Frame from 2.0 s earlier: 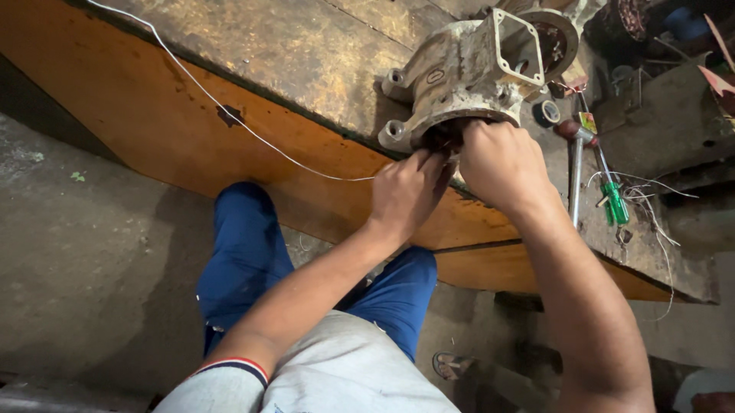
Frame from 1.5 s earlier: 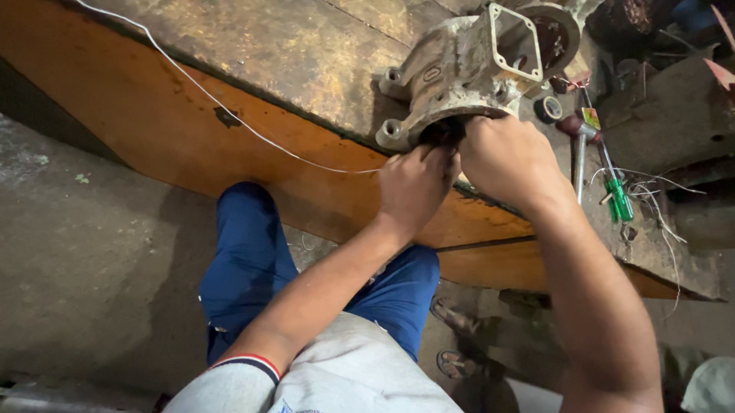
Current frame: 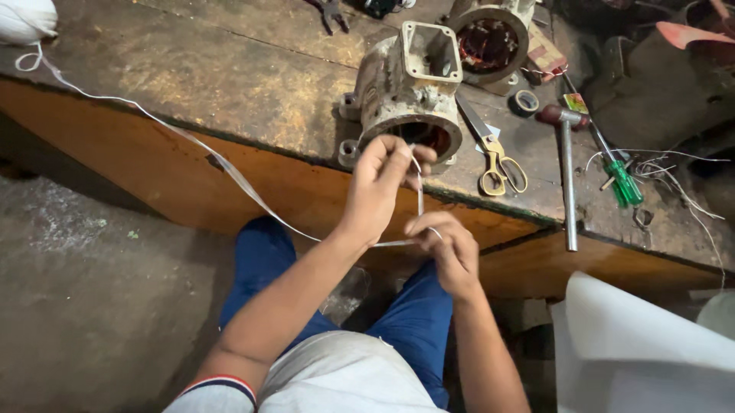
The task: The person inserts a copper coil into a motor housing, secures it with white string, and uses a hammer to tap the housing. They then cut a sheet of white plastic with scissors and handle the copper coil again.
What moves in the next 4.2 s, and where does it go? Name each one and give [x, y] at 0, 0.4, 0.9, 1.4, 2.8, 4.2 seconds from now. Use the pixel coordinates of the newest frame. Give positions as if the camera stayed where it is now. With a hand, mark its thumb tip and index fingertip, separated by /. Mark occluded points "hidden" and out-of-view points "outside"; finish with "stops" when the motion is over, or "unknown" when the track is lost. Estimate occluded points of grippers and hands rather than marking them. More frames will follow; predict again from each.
white string: [247, 188] [229, 183] [238, 153] [243, 149] [260, 135] [281, 148]
brass-handled scissors: [491, 147] [491, 147] [491, 147] [491, 147] [491, 147] [420, 216]
left hand: [408, 149]/[413, 154] [398, 181]/[403, 176] [401, 193]/[399, 178] [408, 190]/[406, 184] [397, 172]/[403, 166] [400, 179]/[395, 179]
right hand: [438, 239]/[427, 244] [415, 256]/[419, 255] [416, 204]/[414, 180] [430, 193]/[414, 169] [420, 192]/[423, 184] [440, 251]/[411, 260]

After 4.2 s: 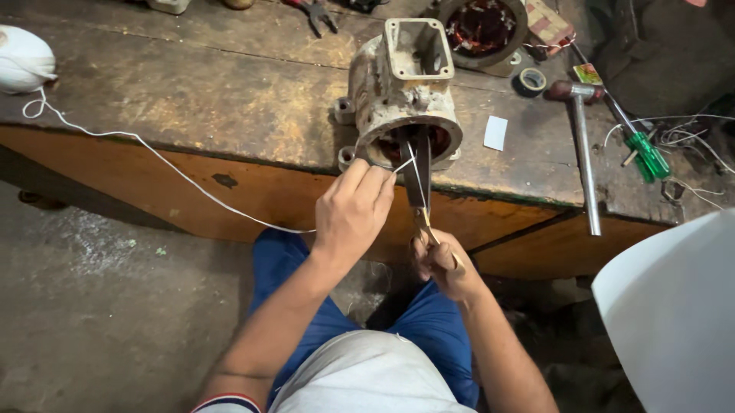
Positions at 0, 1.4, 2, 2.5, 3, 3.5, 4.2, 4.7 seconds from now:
grey metal motor housing with copper coil: [403, 98] [385, 65] [380, 129] [391, 103] [387, 99] [387, 99] [382, 90] [382, 99]
white string: [207, 193] [195, 151] [195, 151] [195, 151] [202, 141] [238, 166] [229, 157] [215, 171]
brass-handled scissors: [421, 213] [521, 108] [507, 112] stops
left hand: [393, 179]/[387, 180] [456, 12]/outside [388, 136]/[404, 86] [409, 89]/[413, 44] [331, 176]/[348, 158] [378, 259]/[384, 238] [381, 137]/[382, 78] [387, 124]/[392, 75]
right hand: [447, 248]/[421, 258] [532, 135]/[532, 124] [519, 143]/[519, 136] [395, 171]/[395, 151] [405, 246]/[400, 233] [423, 242]/[449, 221] [355, 162]/[366, 137] [364, 161]/[370, 148]

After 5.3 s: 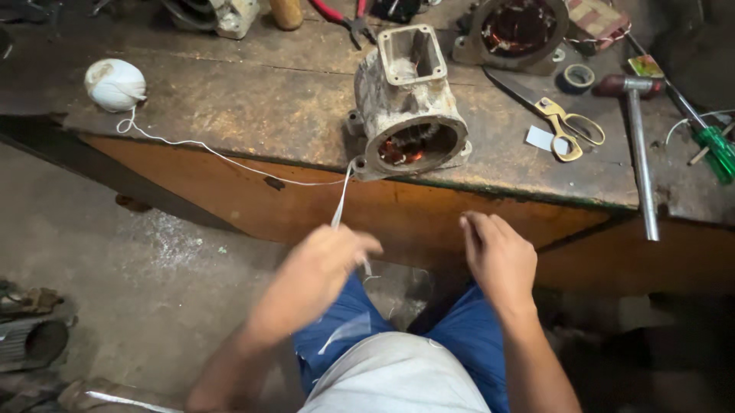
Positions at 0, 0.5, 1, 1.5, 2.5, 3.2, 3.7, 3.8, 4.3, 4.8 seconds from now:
white string: [264, 174] [265, 236] [250, 219] [249, 185] [255, 159] [258, 180] [254, 165] [248, 162] stops
left hand: [362, 254]/[376, 240] [396, 242]/[395, 228] [407, 260]/[409, 243] [397, 199]/[395, 166] [390, 165]/[385, 155] [391, 225]/[393, 221] [398, 187]/[401, 175] [390, 178]/[391, 164] [384, 172]/[383, 155] [391, 166]/[383, 156]
right hand: [456, 217]/[459, 210] [448, 263]/[442, 259] [429, 282]/[422, 276] [446, 186]/[448, 178] [407, 151]/[397, 146] [394, 241]/[400, 227] [412, 233]/[408, 222] [423, 193]/[426, 177] [405, 153]/[410, 134] [409, 148]/[408, 137]

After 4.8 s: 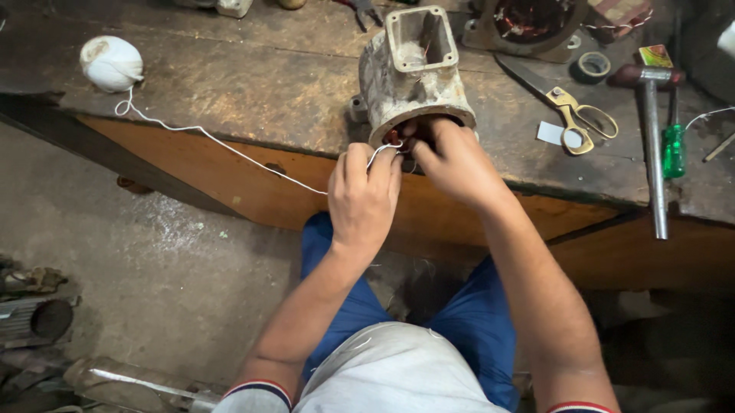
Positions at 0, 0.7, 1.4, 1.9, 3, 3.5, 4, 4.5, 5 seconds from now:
white string: [247, 157] [268, 167] [250, 179] [236, 195] [228, 186] [231, 188] [236, 176] [247, 186] [269, 183]
brass-handled scissors: [560, 99] [560, 99] [560, 99] [560, 99] [560, 99] [560, 99] [560, 99] [572, 107] [593, 165]
small white plastic piece: [551, 133] [551, 133] [551, 133] [551, 133] [551, 133] [551, 133] [551, 133] [551, 133] [573, 178]
left hand: [398, 161]/[390, 150] [400, 187]/[399, 175] [411, 196]/[410, 187] [394, 194]/[390, 180] [397, 180]/[409, 170] [384, 183]/[380, 179] [400, 179]/[406, 161] [414, 186]/[413, 171] [577, 194]/[577, 134]
right hand: [417, 143]/[416, 131] [386, 220]/[387, 200] [396, 249]/[392, 231] [408, 192]/[409, 175] [431, 178]/[434, 163] [438, 176]/[445, 169] [435, 200]/[434, 192] [569, 157]/[589, 135] [599, 200]/[626, 199]

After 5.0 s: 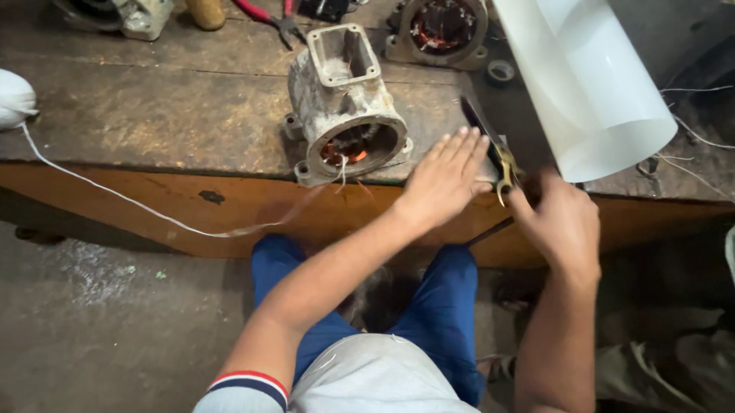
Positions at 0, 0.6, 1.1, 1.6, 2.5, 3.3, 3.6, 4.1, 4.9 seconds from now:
white string: [184, 226] [184, 226] [184, 226] [184, 209] [175, 202] [165, 203] [168, 207] [146, 205] [126, 203]
brass-handled scissors: [502, 158] [535, 239] [485, 250] [458, 287] [370, 270] [343, 237] [357, 246] [372, 250] [474, 129]
red-headed steel hammer: [575, 202] [575, 202] [575, 202] [575, 202] [575, 202] [575, 202] [575, 202] [575, 202] [578, 171]
small white plastic piece: [487, 172] [477, 76] [474, 77] stops
left hand: [493, 186]/[485, 133] [469, 95]/[462, 86] [485, 95]/[479, 53] [374, 212]/[371, 203] [346, 190]/[339, 185] [334, 179]/[329, 179] [330, 181]/[325, 184] [295, 186]/[288, 185] [281, 215]/[270, 206]
right hand: [511, 189]/[532, 185] [518, 273]/[526, 281] [474, 292]/[480, 305] [439, 324]/[440, 319] [376, 302]/[374, 307] [342, 262]/[340, 274] [364, 276]/[358, 286] [364, 282]/[369, 292] [572, 182]/[587, 165]

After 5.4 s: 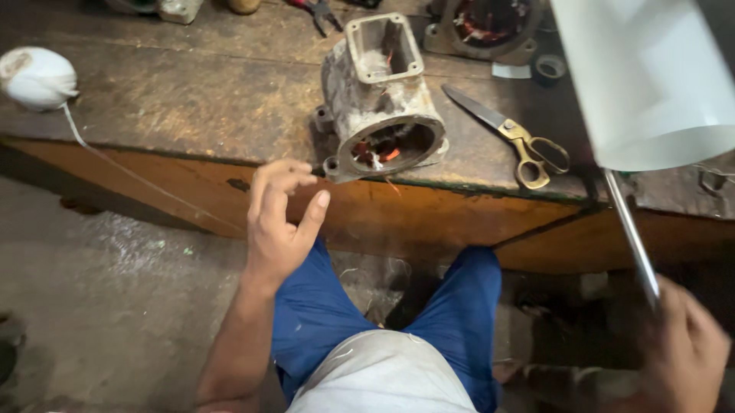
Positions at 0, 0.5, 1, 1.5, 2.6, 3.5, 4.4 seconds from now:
grey metal motor housing with copper coil: [380, 99] [389, 105] [389, 103] [384, 105] [430, 79] [351, 123] [338, 129]
red-headed steel hammer: [626, 224] [423, 247] [433, 188] [408, 180] [532, 228] [440, 210] [414, 185]
left hand: [324, 193]/[307, 174] [377, 161]/[336, 99] [365, 160]/[335, 109] [362, 156]/[332, 106] [458, 1]/[445, 1] [357, 206]/[308, 159] [348, 194]/[301, 158]
right hand: [665, 297]/[646, 289] [456, 303]/[461, 268] [447, 251]/[448, 224] [434, 250]/[428, 217] [507, 296]/[526, 269] [459, 266]/[462, 242] [441, 248]/[439, 220]

